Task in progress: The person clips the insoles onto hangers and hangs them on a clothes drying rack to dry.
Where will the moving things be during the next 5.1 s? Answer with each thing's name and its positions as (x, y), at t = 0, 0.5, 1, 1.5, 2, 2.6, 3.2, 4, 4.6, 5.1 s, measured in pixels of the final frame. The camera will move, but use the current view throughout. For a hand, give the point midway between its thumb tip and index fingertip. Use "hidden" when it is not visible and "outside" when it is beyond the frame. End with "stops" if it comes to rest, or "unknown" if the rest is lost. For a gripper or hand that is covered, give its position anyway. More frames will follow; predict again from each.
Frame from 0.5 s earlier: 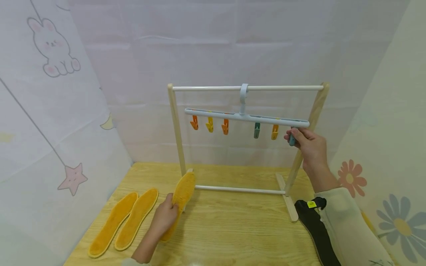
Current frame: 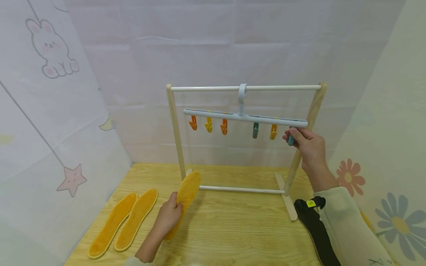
yellow insole: (183, 203) (186, 201) (190, 199) (193, 198) (198, 197) (204, 197) (211, 195) (220, 194) (227, 194) (232, 193)
left hand: (186, 200) (189, 198) (193, 197) (195, 195) (201, 195) (208, 195) (215, 193) (223, 192) (230, 192) (234, 191)

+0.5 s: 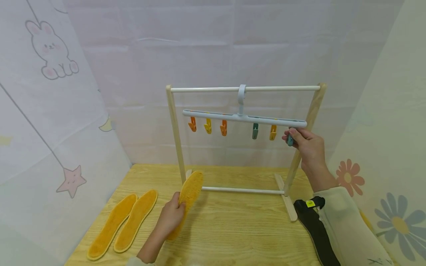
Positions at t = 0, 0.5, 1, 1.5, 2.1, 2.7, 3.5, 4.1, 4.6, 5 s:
yellow insole: (186, 203) (189, 201) (192, 200) (197, 199) (204, 199) (211, 197) (220, 196) (227, 195) (232, 195) (234, 193)
left hand: (189, 200) (192, 199) (195, 197) (200, 197) (207, 197) (214, 195) (223, 194) (230, 193) (234, 192) (237, 191)

